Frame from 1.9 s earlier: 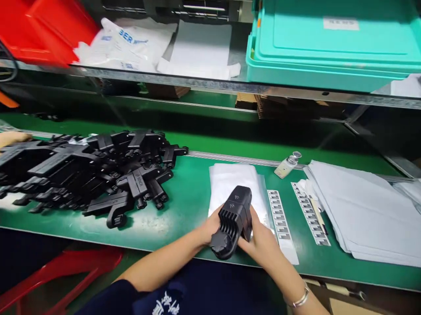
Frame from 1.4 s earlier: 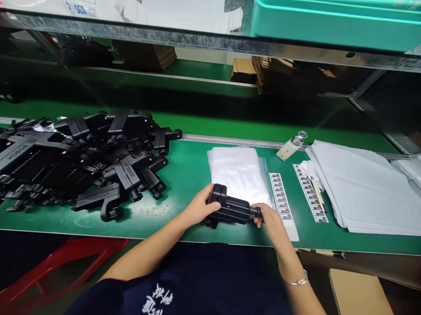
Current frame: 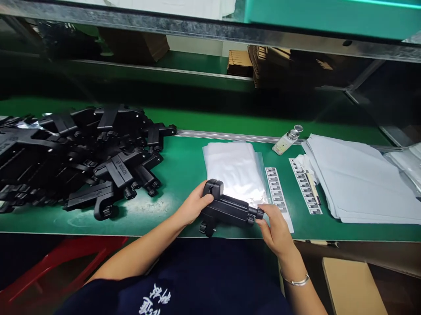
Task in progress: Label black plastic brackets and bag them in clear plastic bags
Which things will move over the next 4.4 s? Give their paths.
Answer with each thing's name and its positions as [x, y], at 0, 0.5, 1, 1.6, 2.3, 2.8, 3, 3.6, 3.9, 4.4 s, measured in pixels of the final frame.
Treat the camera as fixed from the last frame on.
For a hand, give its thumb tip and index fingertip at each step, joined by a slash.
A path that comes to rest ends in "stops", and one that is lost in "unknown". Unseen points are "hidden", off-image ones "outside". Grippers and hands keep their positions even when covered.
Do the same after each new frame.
black plastic bracket: [227, 209] [228, 207] [231, 202] [224, 191] [244, 197] [244, 205] [251, 200] [236, 200] [223, 202] [222, 189]
left hand: [213, 195]/[217, 185] [216, 195]/[218, 185] [216, 181]/[221, 181] [204, 169]/[214, 177] [233, 199]/[233, 169] [237, 189]/[241, 176] [234, 211]/[235, 172] [215, 187]/[227, 193] [218, 179]/[228, 184] [218, 173]/[217, 169]
right hand: [259, 218]/[254, 208] [261, 212]/[258, 203] [254, 206]/[250, 202] [244, 205]/[238, 205] [259, 192]/[250, 185] [260, 200]/[249, 192] [261, 206]/[260, 194] [256, 201]/[257, 197] [231, 218]/[240, 203] [289, 215]/[291, 219]

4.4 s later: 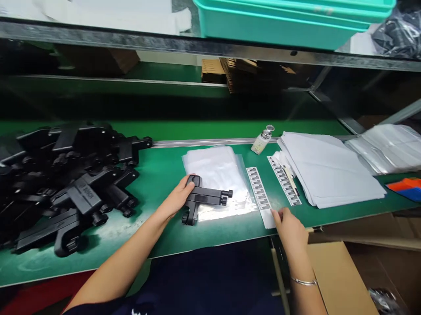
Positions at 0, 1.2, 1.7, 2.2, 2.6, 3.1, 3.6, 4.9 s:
white strip of barcode labels: [261, 197] [265, 211] [262, 204] stops
small barcode label: [264, 207] [263, 224] [266, 200] [216, 203] stops
left hand: [196, 181]/[197, 176] [269, 224]/[266, 220] [236, 209]/[241, 200] [195, 199]/[202, 188] [194, 198]/[202, 188] [194, 199]/[201, 188] [194, 199]/[202, 188] [208, 211]/[214, 204]
right hand: [271, 211]/[274, 215] [272, 231]/[270, 228] [272, 213]/[270, 204] [218, 197]/[218, 203] [212, 196]/[213, 203] [211, 196]/[213, 203] [211, 196]/[213, 203] [218, 203]/[215, 190]

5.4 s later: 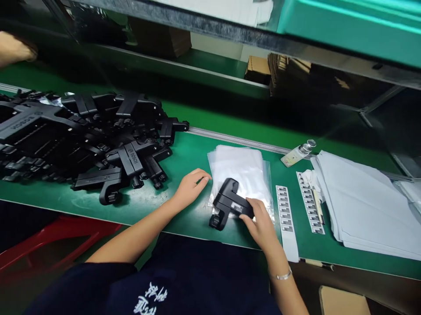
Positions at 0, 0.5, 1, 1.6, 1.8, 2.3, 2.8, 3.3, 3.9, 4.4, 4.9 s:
black plastic bracket: [232, 203] [272, 224] [274, 229] [272, 217] [271, 216] [251, 240] [235, 232] [238, 217] [253, 219] [271, 207] [245, 208]
small barcode label: [237, 207] hidden hidden [278, 229] [279, 227] [261, 230] [242, 233] [242, 219] hidden hidden hidden
clear plastic bag: [240, 179] [240, 184] [221, 187] [221, 189] [219, 189] [212, 189] [195, 193] [215, 190] [225, 198] [262, 186] [266, 253]
left hand: [209, 178]/[213, 181] [241, 194]/[239, 198] [223, 194]/[223, 185] [210, 212]/[216, 206] [210, 216]/[215, 212] [224, 209]/[220, 210] [221, 204]/[222, 208] [230, 212]/[239, 206] [245, 196]/[254, 192] [257, 211]/[267, 205] [256, 238]/[271, 235]
right hand: [243, 213]/[245, 199] [274, 236]/[286, 226] [278, 241]/[294, 231] [273, 234]/[284, 222] [273, 233]/[282, 222] [259, 246]/[251, 229] [247, 240]/[245, 224] [246, 229]/[251, 215] [261, 224]/[257, 218] [265, 218]/[272, 209] [247, 226]/[240, 212]

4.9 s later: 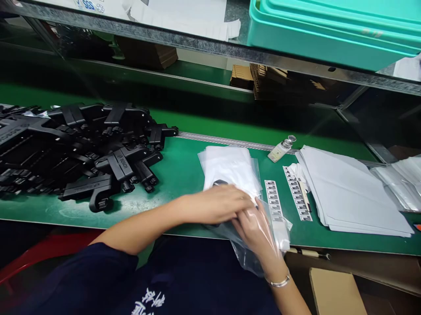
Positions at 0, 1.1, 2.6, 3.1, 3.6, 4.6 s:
black plastic bracket: [230, 197] [252, 233] hidden hidden hidden hidden
black plastic bracket: [120, 164] [120, 164] [120, 164] [125, 156] [226, 181] [216, 202]
clear plastic bag: [251, 234] [267, 227] hidden hidden hidden hidden
left hand: [241, 222]/[255, 219] [245, 240]/[260, 216] [237, 207]/[240, 200] [131, 164]/[107, 159] [230, 200]/[233, 182] [204, 186]/[210, 181]
right hand: [235, 215]/[227, 203] [252, 247]/[255, 228] unknown

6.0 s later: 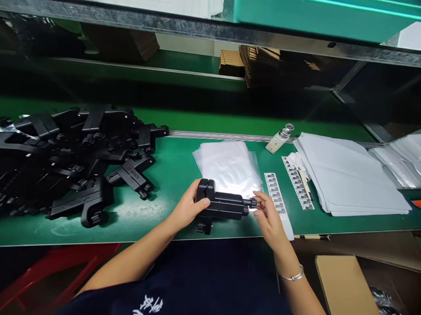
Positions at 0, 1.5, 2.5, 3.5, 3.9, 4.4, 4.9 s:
black plastic bracket: [222, 206] [222, 205] [218, 201] [231, 195] [234, 206] [237, 205] [225, 203]
left hand: [211, 200]/[211, 186] [209, 201]/[208, 183] [200, 181]/[207, 181] [214, 184]/[220, 169] [227, 180]/[234, 177] [215, 203]/[218, 173] [217, 182]/[227, 188]
right hand: [255, 207]/[250, 200] [250, 208]/[247, 204] [241, 203]/[238, 201] [248, 195]/[245, 186] [245, 206]/[238, 193] [259, 213]/[255, 193] [242, 218]/[246, 202]

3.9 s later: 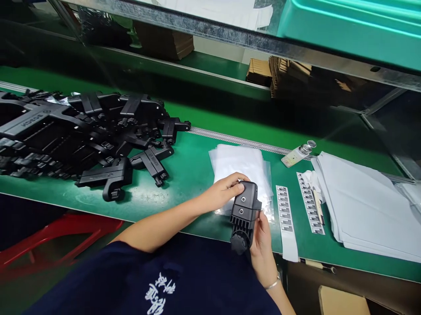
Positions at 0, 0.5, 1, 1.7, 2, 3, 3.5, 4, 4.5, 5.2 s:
black plastic bracket: [245, 213] [248, 212] [235, 208] [236, 196] [237, 197] [237, 197] [236, 200] [235, 200] stops
white strip of barcode labels: [286, 221] [286, 221] [286, 221] [281, 230] [280, 232] [281, 227] [275, 211] [281, 201] [278, 196] [278, 196]
small barcode label: [287, 228] [287, 228] [287, 228] [287, 228] [280, 235] [297, 222] [251, 203] [286, 179] [237, 202] [235, 202]
left hand: [246, 185]/[251, 183] [231, 205]/[235, 177] [230, 185]/[238, 193] [239, 184]/[238, 173] [287, 246]/[285, 233] [265, 234]/[271, 218] [226, 191]/[232, 182] stops
right hand: [256, 215]/[249, 200] [270, 225]/[268, 205] [252, 227]/[258, 211] [287, 259]/[287, 254] [279, 264]/[277, 255] [301, 240]/[296, 232] [266, 205]/[262, 208] [283, 189]/[283, 187] [243, 198]/[242, 204] [241, 198]/[241, 205]

